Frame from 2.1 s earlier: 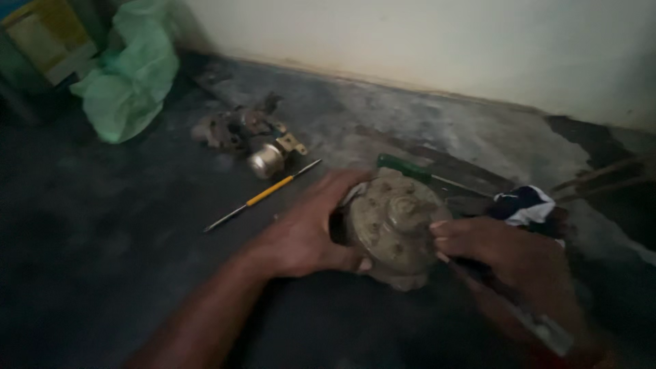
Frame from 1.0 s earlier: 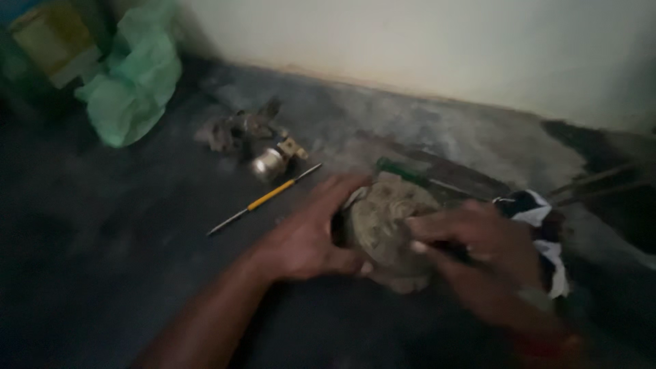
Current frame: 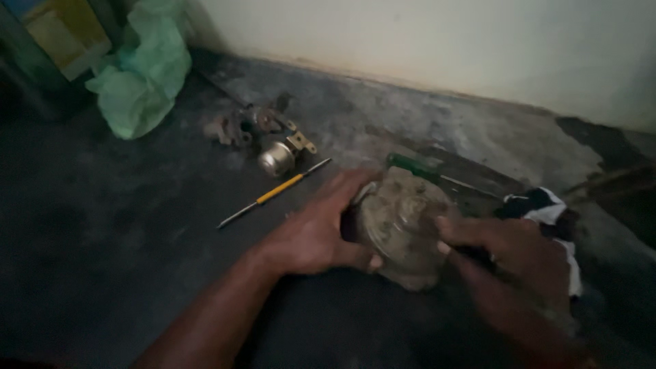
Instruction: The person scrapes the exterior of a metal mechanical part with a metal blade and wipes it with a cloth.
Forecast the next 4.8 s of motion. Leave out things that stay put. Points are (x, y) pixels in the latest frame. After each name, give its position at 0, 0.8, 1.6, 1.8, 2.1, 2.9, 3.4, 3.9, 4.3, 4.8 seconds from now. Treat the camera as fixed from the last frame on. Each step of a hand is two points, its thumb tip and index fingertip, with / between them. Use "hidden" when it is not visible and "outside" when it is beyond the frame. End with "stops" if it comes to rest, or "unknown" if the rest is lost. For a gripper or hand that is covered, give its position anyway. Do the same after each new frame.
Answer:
round metal mechanical housing: (405, 228) (407, 228) (408, 225) (406, 224) (405, 216) (399, 218) (397, 215) (398, 217) stops
flat metal blade: (502, 279) (495, 302) (521, 239) (513, 241) (490, 259) (514, 254) (506, 158) (485, 160) (501, 155) (510, 166)
small dirty grey rag: (365, 192) (364, 193) (346, 197) (336, 214) (342, 197) (353, 185) hidden hidden hidden hidden
left hand: (378, 265)/(378, 172) (377, 268)/(381, 171) (372, 261)/(355, 170) (367, 259)/(345, 196) (354, 213)/(357, 184) (369, 262)/(350, 166) (372, 276)/(362, 157) (373, 277)/(369, 163) (371, 274)/(363, 167) (372, 276)/(363, 167)
right hand: (442, 252)/(442, 224) (441, 267)/(444, 240) (471, 219)/(476, 211) (462, 218)/(465, 211) (452, 240)/(458, 240) (463, 228)/(468, 231) (454, 184)/(455, 187) (433, 190)/(440, 194) (445, 180)/(451, 183) (448, 190)/(456, 194)

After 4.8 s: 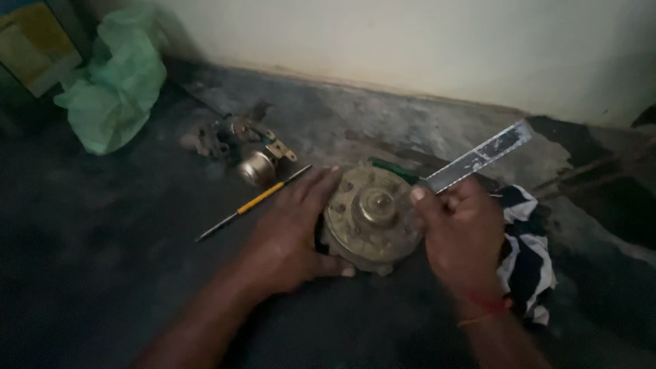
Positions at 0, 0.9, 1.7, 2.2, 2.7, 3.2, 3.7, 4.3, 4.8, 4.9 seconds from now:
flat metal blade: (472, 162) (466, 161) (466, 164) (446, 166) (482, 182) (472, 193) (468, 231) (469, 228) (458, 213) (449, 214)
left hand: (347, 276)/(334, 169) (355, 277)/(334, 165) (357, 282)/(336, 166) (358, 279)/(336, 168) (353, 280)/(336, 168) (342, 276)/(336, 169) (346, 275)/(339, 170) (337, 272)/(336, 168) stops
right hand: (415, 187)/(424, 191) (416, 188)/(435, 186) (410, 184)/(437, 177) (389, 194)/(414, 174) (425, 186)/(425, 189) (424, 189)/(429, 184) (415, 229)/(417, 220) (425, 226)/(430, 220) (405, 216)/(418, 215) (391, 219)/(401, 210)

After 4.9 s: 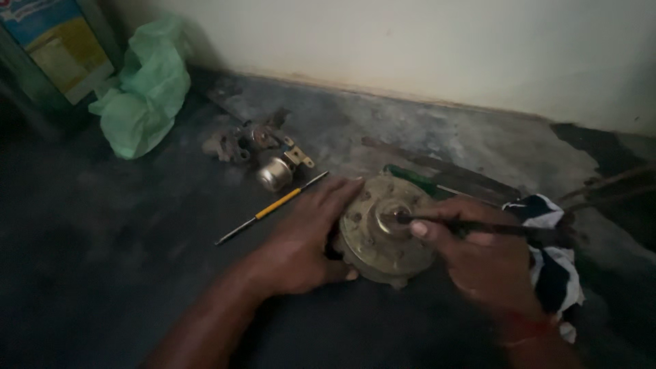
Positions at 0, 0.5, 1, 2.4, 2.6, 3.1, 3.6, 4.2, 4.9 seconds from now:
flat metal blade: (477, 227) (483, 226) (476, 251) (498, 233) (487, 234) (489, 232) (495, 245) (513, 236) (497, 252)
left hand: (355, 279)/(361, 177) (353, 278)/(361, 178) (353, 279)/(361, 177) (358, 276)/(365, 179) (358, 276)/(362, 177) (354, 276)/(359, 180) (355, 276)/(362, 179) (357, 276)/(360, 178) (370, 293)/(362, 181)
right hand: (416, 229)/(425, 221) (428, 218)/(436, 212) (411, 240)/(412, 232) (447, 224)/(448, 210) (425, 238)/(429, 234) (444, 225)/(438, 214) (439, 238)/(448, 240) (465, 222)/(466, 213) (432, 230)/(438, 227)

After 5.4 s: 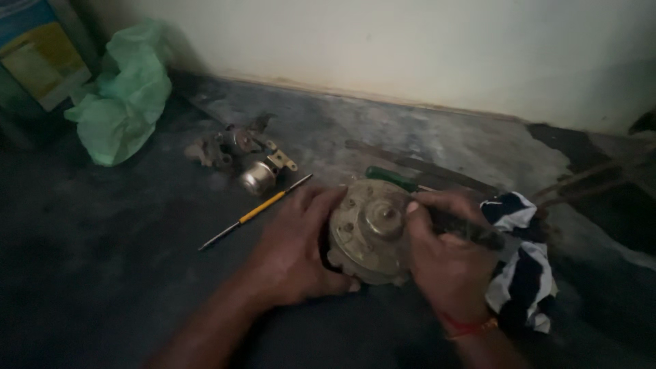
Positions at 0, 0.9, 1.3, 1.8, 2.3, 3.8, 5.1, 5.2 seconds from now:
flat metal blade: (459, 228) (481, 230) (465, 214) (471, 208) (467, 207) (479, 239) (459, 249) (431, 239)
right hand: (411, 217)/(411, 215) (423, 213)/(431, 203) (409, 200)/(415, 193) (417, 199)/(425, 192) (413, 199)/(419, 191) (422, 213)/(428, 203) (402, 234)/(402, 227) (393, 243)/(394, 235)

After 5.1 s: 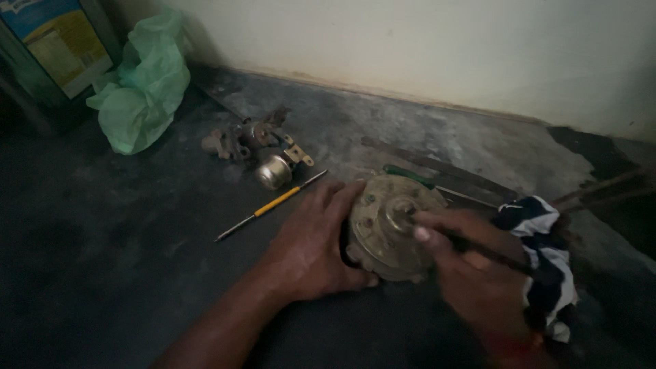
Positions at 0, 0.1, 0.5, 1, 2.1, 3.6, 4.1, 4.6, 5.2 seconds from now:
round metal mechanical housing: (396, 227) (395, 226) (395, 225) (391, 227) (396, 227) (396, 244) (413, 250) (395, 250) (385, 230)
flat metal blade: (482, 251) (454, 240) (500, 263) (465, 263) (520, 241) (500, 230) (499, 233) (493, 231) (485, 225)
small dirty grey rag: hidden hidden hidden hidden (336, 220) (402, 217) (442, 215) (440, 233) (406, 91)
left hand: (371, 288)/(359, 180) (372, 286)/(358, 179) (369, 286)/(356, 177) (367, 287)/(355, 180) (367, 268)/(348, 198) (419, 192)/(421, 171) (426, 241)/(420, 206) (418, 236)/(438, 211) (400, 126)/(389, 105)
right hand: (421, 234)/(422, 227) (413, 242)/(414, 234) (431, 252)/(428, 238) (412, 250)/(411, 227) (463, 233)/(470, 222) (448, 212)/(451, 208) (460, 205)/(452, 200) (457, 211)/(446, 210) (451, 207)/(441, 214)

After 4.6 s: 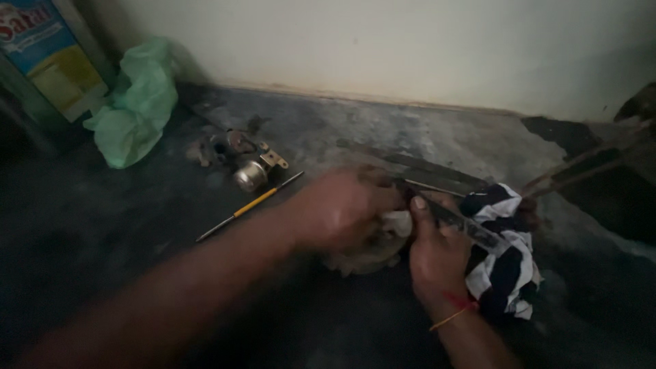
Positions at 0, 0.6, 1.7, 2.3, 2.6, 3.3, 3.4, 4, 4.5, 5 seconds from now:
round metal mechanical housing: (367, 244) (356, 225) (358, 233) (357, 229) (363, 228) (350, 214) (351, 222) stops
flat metal blade: (456, 219) (449, 214) (448, 219) (445, 215) (449, 219) (477, 214) (489, 218) (465, 215) (458, 211) (452, 221)
small dirty grey rag: (394, 221) (355, 93) hidden (356, 175) (355, 200) (286, 186) (292, 188) (234, 239) stops
left hand: (379, 227)/(397, 202) (359, 126)/(351, 107) (377, 193)/(374, 184) (350, 172)/(364, 149) (333, 220)/(355, 193) (307, 184)/(282, 179) (314, 183)/(283, 180) (348, 270)/(317, 173) (348, 274)/(319, 180) (347, 271)/(325, 177)
right hand: (421, 202)/(414, 203) (416, 200)/(410, 208) (411, 201)/(406, 202) (407, 197)/(402, 199) (409, 201)/(404, 202) (428, 204)/(428, 214) (433, 200)/(439, 203) (416, 211)/(412, 209) (413, 210)/(407, 214) (402, 214)/(396, 218)

